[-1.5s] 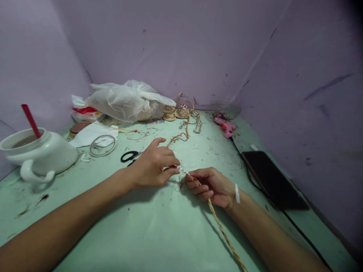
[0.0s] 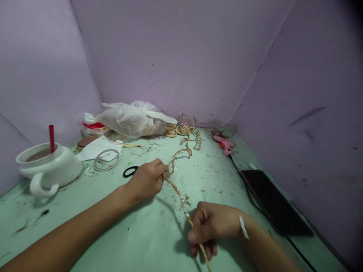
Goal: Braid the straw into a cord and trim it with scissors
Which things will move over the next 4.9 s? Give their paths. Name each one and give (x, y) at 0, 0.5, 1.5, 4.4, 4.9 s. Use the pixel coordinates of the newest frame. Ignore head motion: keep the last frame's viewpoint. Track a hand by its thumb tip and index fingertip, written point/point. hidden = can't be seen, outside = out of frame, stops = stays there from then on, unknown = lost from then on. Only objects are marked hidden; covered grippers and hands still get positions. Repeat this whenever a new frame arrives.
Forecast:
braided straw cord: (175, 188) (189, 199) (177, 186) (160, 184) (157, 178)
left hand: (165, 174)/(168, 175) (181, 207)/(195, 203) (179, 189)/(179, 198) (181, 148)/(180, 146) (146, 164)/(141, 166)
right hand: (187, 236)/(196, 254) (188, 184)/(185, 190) (185, 164)/(181, 172) unknown

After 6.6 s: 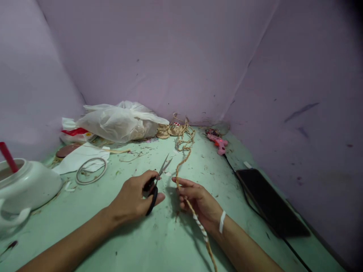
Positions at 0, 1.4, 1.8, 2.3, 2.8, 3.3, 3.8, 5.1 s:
braided straw cord: (178, 184) (179, 188) (177, 185) (177, 183) (165, 195) (161, 190) stops
black-handled scissors: (157, 180) (164, 189) (164, 189) (163, 189) (159, 176) (148, 168) (143, 165) (140, 164)
left hand: (160, 193)/(159, 180) (150, 198)/(166, 183) (152, 199)/(167, 177) (149, 198)/(167, 177) (169, 186)/(165, 175) (160, 179)/(156, 165) (156, 174)/(151, 163) (153, 171)/(148, 161)
right hand: (178, 190)/(173, 181) (179, 191)/(178, 189) (176, 193)/(176, 190) (176, 192)/(175, 190) (164, 198)/(164, 199) (164, 202)/(161, 201) (171, 194)/(160, 202) (169, 202)/(168, 206)

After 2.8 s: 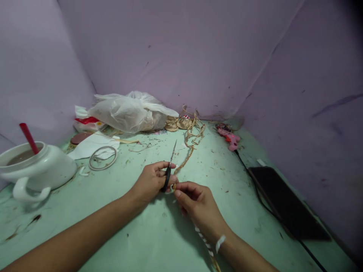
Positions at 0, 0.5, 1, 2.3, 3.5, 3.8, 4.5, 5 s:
braided straw cord: (174, 185) (171, 181) (170, 180) (172, 180) (182, 179) (188, 179) stops
black-handled scissors: (170, 166) (160, 157) (153, 155) (151, 153) (163, 159) (171, 182) (169, 177) (163, 161)
left hand: (179, 177)/(174, 166) (170, 170)/(166, 156) (165, 164)/(160, 153) (163, 162)/(157, 151) (166, 176)/(170, 163) (160, 193)/(176, 175) (158, 185)/(174, 167) (163, 174)/(167, 159)
right hand: (174, 189)/(174, 189) (174, 192)/(170, 191) (181, 185)/(170, 192) (179, 193)/(178, 197) (181, 185)/(178, 181) (187, 185)/(184, 177) stops

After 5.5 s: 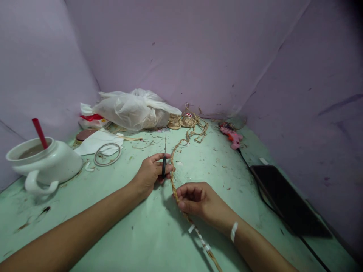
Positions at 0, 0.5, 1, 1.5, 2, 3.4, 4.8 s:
braided straw cord: (173, 185) (179, 185) (195, 175) (193, 176) (194, 175) (187, 174) (191, 173)
black-handled scissors: (165, 156) (171, 159) (177, 176) (175, 173) (172, 167) (172, 160) (177, 176)
left hand: (175, 166)/(170, 157) (181, 171)/(174, 160) (167, 186)/(178, 168) (164, 181)/(177, 164) (166, 176)/(175, 165) (179, 177)/(177, 165) (161, 186)/(177, 180)
right hand: (175, 207)/(177, 201) (175, 196)/(176, 193) (192, 180)/(190, 170) (190, 183)/(186, 174) (190, 181)/(188, 170) (187, 181)/(187, 178) (190, 179)/(191, 178)

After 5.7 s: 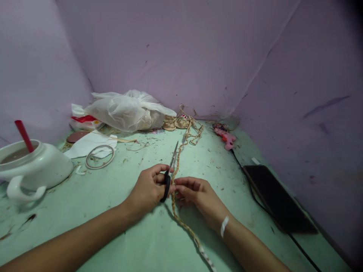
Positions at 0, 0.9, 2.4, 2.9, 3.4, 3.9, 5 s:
braided straw cord: (173, 185) (187, 172) (185, 175) (187, 173) (187, 173) (192, 175) (190, 172)
black-handled scissors: (170, 170) (173, 178) (163, 161) (170, 176) (167, 172) stops
left hand: (181, 188)/(172, 173) (162, 188)/(172, 169) (159, 174)/(165, 165) (161, 187)/(171, 170) (158, 180)/(170, 169) (161, 184)/(170, 166) (160, 180)/(170, 163)
right hand: (175, 189)/(175, 186) (186, 180)/(186, 175) (183, 177)/(185, 176) (188, 175)/(185, 172) (188, 175)/(186, 172) (194, 174)/(188, 168) (189, 174)/(185, 167)

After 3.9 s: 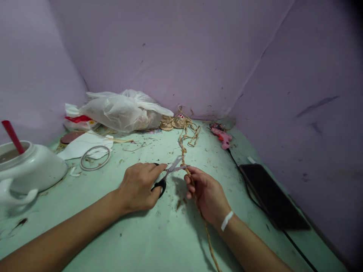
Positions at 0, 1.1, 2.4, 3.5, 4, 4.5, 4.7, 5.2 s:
braided straw cord: (189, 175) (186, 172) (182, 175) stops
black-handled scissors: (167, 172) (167, 171) (160, 163) (168, 174) (169, 176) (170, 178) (172, 179) (173, 181)
left hand: (158, 184)/(166, 167) (157, 181)/(167, 163) (155, 177)/(162, 164) (159, 186)/(168, 168) (159, 187)/(169, 168) (160, 191)/(171, 171) (161, 193)/(172, 172) (160, 196)/(173, 174)
right hand: (190, 174)/(184, 168) (186, 174)/(181, 167) (184, 172)/(181, 177) (182, 179)/(183, 168) (180, 181)/(179, 175) (179, 179)/(179, 173) (179, 180)/(179, 176) (179, 180)/(181, 182)

